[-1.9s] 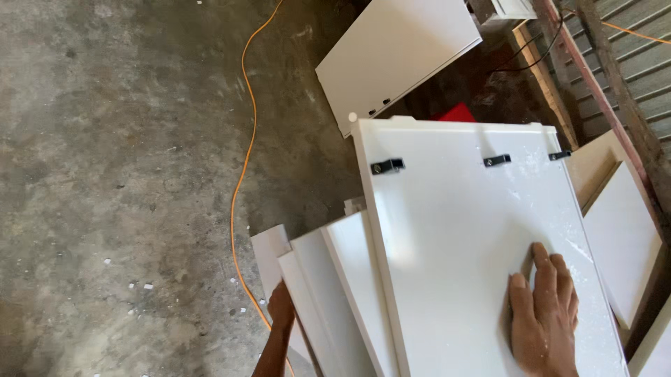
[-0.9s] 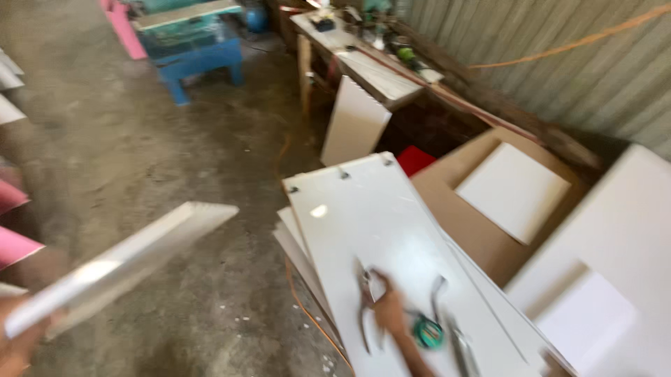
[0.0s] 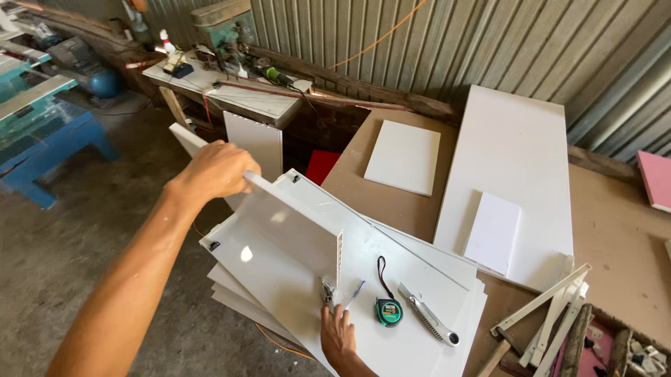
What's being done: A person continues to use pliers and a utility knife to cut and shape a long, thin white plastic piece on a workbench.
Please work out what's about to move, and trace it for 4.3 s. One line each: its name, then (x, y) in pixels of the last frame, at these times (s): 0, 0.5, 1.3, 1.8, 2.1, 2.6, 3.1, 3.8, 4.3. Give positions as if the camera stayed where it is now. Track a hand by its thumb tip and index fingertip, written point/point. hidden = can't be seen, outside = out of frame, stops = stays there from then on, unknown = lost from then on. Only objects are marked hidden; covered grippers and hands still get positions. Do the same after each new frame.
long white hollow plastic panel: (275, 218) (274, 189) (293, 190) (313, 180) (328, 179) stops
metal pliers: (329, 302) (327, 304) (501, 310) (518, 271) (565, 241) (613, 257) (608, 267) (598, 248) (525, 241)
left hand: (244, 191)/(251, 192) (282, 157)/(295, 167) (326, 167)/(315, 191) (352, 166)/(341, 188) (352, 157)/(345, 175) (350, 148)/(342, 169) stops
right hand: (331, 332)/(328, 311) (319, 324)/(328, 319) (383, 313)/(367, 297) (399, 303)/(382, 291) (399, 297)/(380, 288) (403, 280)/(388, 279) (398, 274)/(388, 280) (402, 254)/(415, 276) (379, 262)/(384, 276)

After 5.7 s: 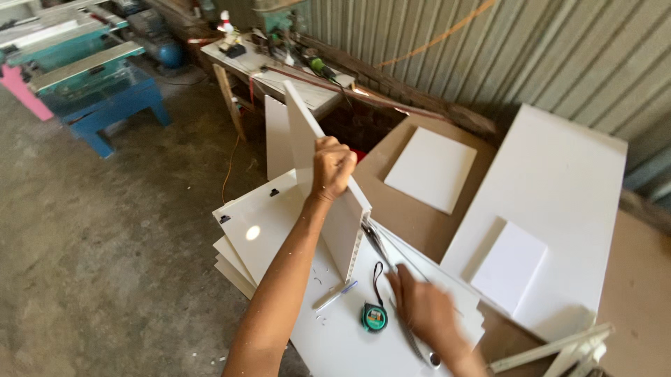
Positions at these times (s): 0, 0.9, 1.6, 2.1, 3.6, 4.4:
metal pliers: (384, 257) (378, 257) (385, 294) (336, 338) (341, 349) (341, 349)
silver utility knife: (427, 352) (427, 352) (427, 352) (427, 352) (423, 322) (331, 312)
left hand: (351, 156)/(345, 176) (350, 156)/(343, 175) (355, 159)/(342, 179) (353, 187)/(347, 203) (363, 175)/(353, 202) (368, 175)/(356, 198)
right hand: (388, 278)/(399, 283) (385, 282)/(394, 287) (387, 318)/(395, 342) (337, 358)/(348, 374) (403, 324)/(413, 308) (369, 250)/(363, 229)

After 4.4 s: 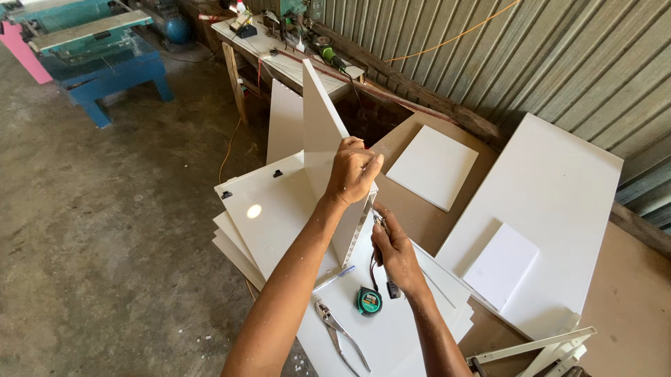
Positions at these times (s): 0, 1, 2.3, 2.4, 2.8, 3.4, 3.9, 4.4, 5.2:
silver utility knife: (385, 249) (378, 246) (366, 262) (366, 259) (362, 253) (362, 249) (366, 255) (359, 243) (353, 239)
left hand: (386, 158)/(370, 181) (383, 162)/(367, 183) (356, 165)/(349, 192) (354, 165)/(349, 192) (354, 165)/(348, 191) (361, 163)/(352, 189) (355, 164)/(346, 191) (351, 162)/(345, 192) (346, 164)/(342, 192)
right hand: (379, 232)/(373, 213) (376, 230)/(369, 214) (358, 230)/(350, 214) (357, 231)/(349, 214) (355, 232)/(347, 215) (357, 231)/(351, 214) (361, 237)/(350, 215) (351, 239)/(347, 214) (347, 243)/(344, 216)

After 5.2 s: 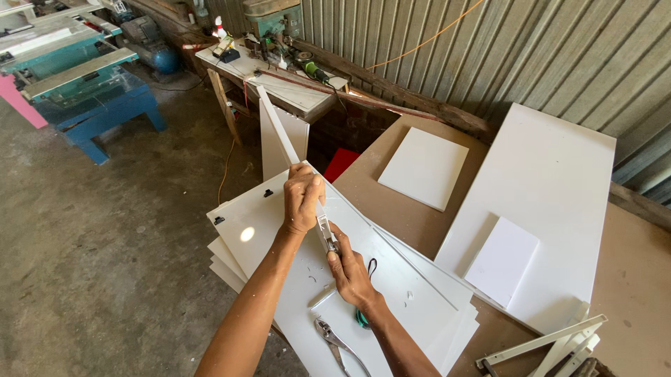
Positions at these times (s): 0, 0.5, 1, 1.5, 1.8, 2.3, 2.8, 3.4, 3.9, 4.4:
silver utility knife: (337, 254) (339, 253) (345, 256) (344, 257) (344, 254) (343, 253) (355, 260) (356, 259) (356, 251) (366, 281)
left hand: (319, 181)/(321, 209) (324, 179)/(328, 205) (332, 177)/(334, 204) (328, 178)/(332, 203) (328, 178)/(332, 203) (328, 178)/(332, 205) (334, 176)/(335, 202) (336, 176)/(338, 199) (347, 175)/(345, 200) (333, 181)/(333, 204)
right hand: (333, 258)/(328, 232) (340, 253)/(337, 226) (346, 249)/(339, 230) (345, 252)/(339, 229) (345, 251)/(338, 230) (343, 251)/(338, 232) (352, 244)/(343, 234) (353, 242)/(345, 236) (354, 245)/(347, 235) (371, 272)/(365, 250)

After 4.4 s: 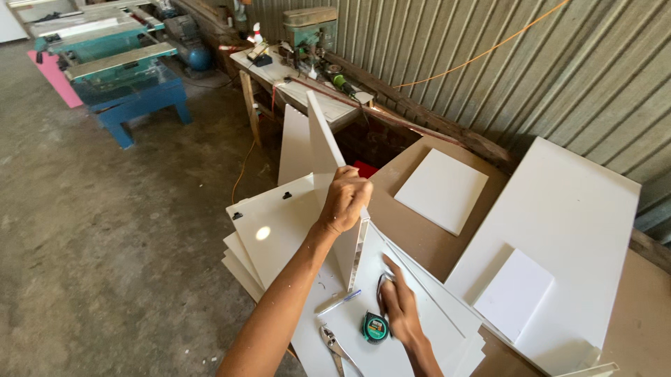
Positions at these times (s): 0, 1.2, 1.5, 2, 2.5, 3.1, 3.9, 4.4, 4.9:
metal pliers: (338, 351) (338, 351) (346, 360) (359, 371) (375, 335) (374, 350) (379, 312) (373, 307) (373, 298)
silver utility knife: (384, 293) (413, 365) stops
left hand: (367, 190)/(362, 212) (372, 189)/(379, 171) (379, 191)/(386, 194) (372, 254)/(392, 204) (373, 248)/(386, 207) (371, 243)/(384, 206) (369, 246)/(383, 202) (377, 240)/(388, 203) (388, 211)/(400, 202)
right hand: (388, 285)/(384, 263) outside/(347, 343) outside outside (373, 356)/(367, 340) (375, 361)/(368, 347) (379, 326)/(372, 316) (378, 322)/(370, 312) (380, 309)/(376, 310)

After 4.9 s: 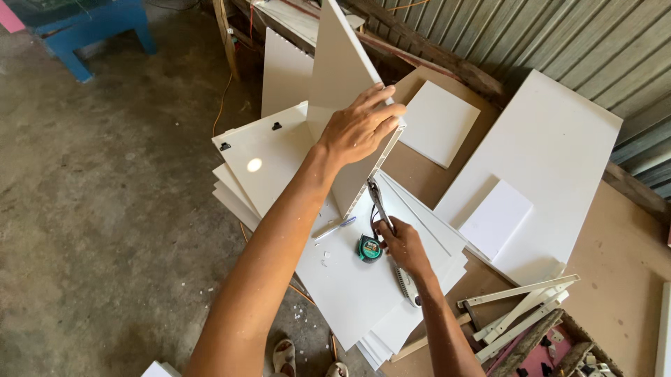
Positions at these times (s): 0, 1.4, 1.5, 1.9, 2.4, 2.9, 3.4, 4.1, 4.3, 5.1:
long white hollow plastic panel: (349, 110) (349, 106) (346, 106) (344, 106) (350, 103) (330, 98) (309, 82) (246, 84) (246, 86) (238, 88)
metal pliers: (381, 209) (378, 206) (377, 205) (366, 208) (377, 185) (367, 142) (320, 74) (248, 67) (244, 72) (265, 67)
left hand: (396, 124)/(407, 116) (412, 127)/(396, 129) (412, 126)/(397, 129) (408, 127)/(393, 130) (407, 136)/(390, 130) (363, 34)/(348, 49) outside/(249, 23) (172, 63)/(162, 54) (160, 56)/(162, 60) (151, 61)/(163, 78)
right hand: (381, 227)/(375, 230) (377, 215)/(377, 232) (376, 212)/(376, 233) (362, 215)/(356, 226) (380, 193)/(388, 221) (368, 152)/(379, 174) (320, 80)/(343, 92) (237, 72)/(265, 52) (240, 77)/(267, 61) (298, 76)/(306, 65)

